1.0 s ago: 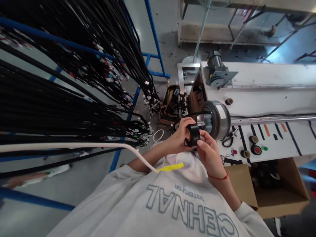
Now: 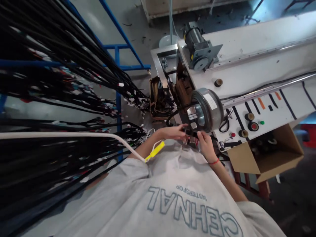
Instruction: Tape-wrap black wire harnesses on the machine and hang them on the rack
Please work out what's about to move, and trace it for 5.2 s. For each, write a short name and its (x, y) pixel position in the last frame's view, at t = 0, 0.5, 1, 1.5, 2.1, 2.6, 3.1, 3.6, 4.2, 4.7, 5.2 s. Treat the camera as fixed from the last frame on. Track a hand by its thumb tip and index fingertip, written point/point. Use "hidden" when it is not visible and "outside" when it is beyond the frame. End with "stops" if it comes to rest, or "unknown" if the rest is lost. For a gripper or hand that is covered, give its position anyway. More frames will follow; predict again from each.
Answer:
black tape roll: (190, 134) (193, 129) (190, 122) (194, 124) hidden hidden hidden hidden hidden hidden hidden
black wire harness: (237, 96) (237, 96) (237, 96) (237, 96) (237, 96) (237, 96) (237, 96) (237, 96) (232, 102) (229, 102) (229, 101)
left hand: (189, 136)/(192, 128) (194, 124)/(195, 126) (193, 117)/(191, 126) (194, 119)/(191, 124) (189, 117)/(190, 119) (192, 120)/(186, 120) (190, 101)/(187, 106) (191, 112)/(185, 117) (185, 121)/(183, 125) (185, 120)/(182, 126) (168, 128)/(167, 129)
right hand: (198, 132)/(198, 140) (197, 130)/(196, 137) (192, 122)/(189, 118) (193, 133)/(188, 132) (185, 131)/(190, 118) (192, 137)/(190, 133) (193, 117)/(192, 122) (192, 119)/(195, 119) (194, 117)/(193, 118) (237, 135)/(237, 142) (235, 134)/(239, 142)

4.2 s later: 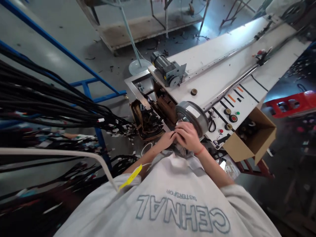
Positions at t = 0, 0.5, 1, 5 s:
left hand: (177, 133)/(176, 137) (177, 132)/(176, 138) (163, 144)/(162, 146) (188, 128)/(179, 121)
right hand: (184, 127)/(183, 128) (224, 128)/(226, 134) (222, 129)/(228, 134) (201, 99)/(196, 102)

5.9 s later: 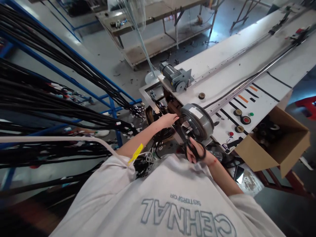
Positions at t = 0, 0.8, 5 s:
black scissors: (191, 145) (219, 130) (219, 130)
left hand: (178, 118)/(177, 120) (175, 127)/(181, 118) unknown
right hand: (190, 135)/(190, 151) (184, 137)/(185, 136) outside/(151, 226)

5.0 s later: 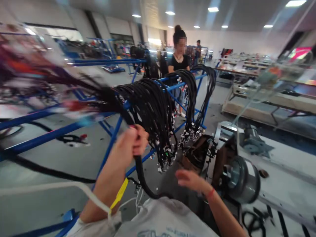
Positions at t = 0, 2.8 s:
left hand: (141, 130)/(142, 139) (226, 161)/(220, 165)
right hand: (183, 178)/(178, 167) (230, 167)/(230, 169)

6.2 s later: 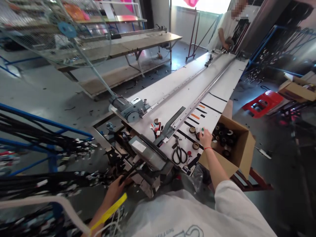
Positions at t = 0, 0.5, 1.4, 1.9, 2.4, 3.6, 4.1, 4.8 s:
black wire harness: (136, 169) (139, 168) (155, 156) (152, 153) (150, 158) (148, 162) (152, 158) (148, 156)
left hand: (127, 178)/(128, 178) (110, 195)/(111, 195) (134, 171)/(132, 180) (131, 171)/(128, 177) (126, 177)/(126, 180) (115, 184)/(119, 189) (128, 174)/(129, 181) (117, 188)/(124, 184)
right hand: (201, 132)/(202, 129) (200, 133)/(203, 131) (192, 149)/(205, 152) stops

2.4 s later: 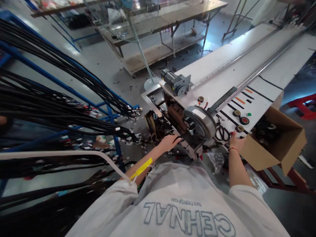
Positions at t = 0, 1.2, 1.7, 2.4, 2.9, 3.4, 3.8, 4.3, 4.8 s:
left hand: (179, 139)/(176, 142) (171, 142)/(171, 147) (180, 138)/(179, 143) (181, 143)/(182, 143) unknown

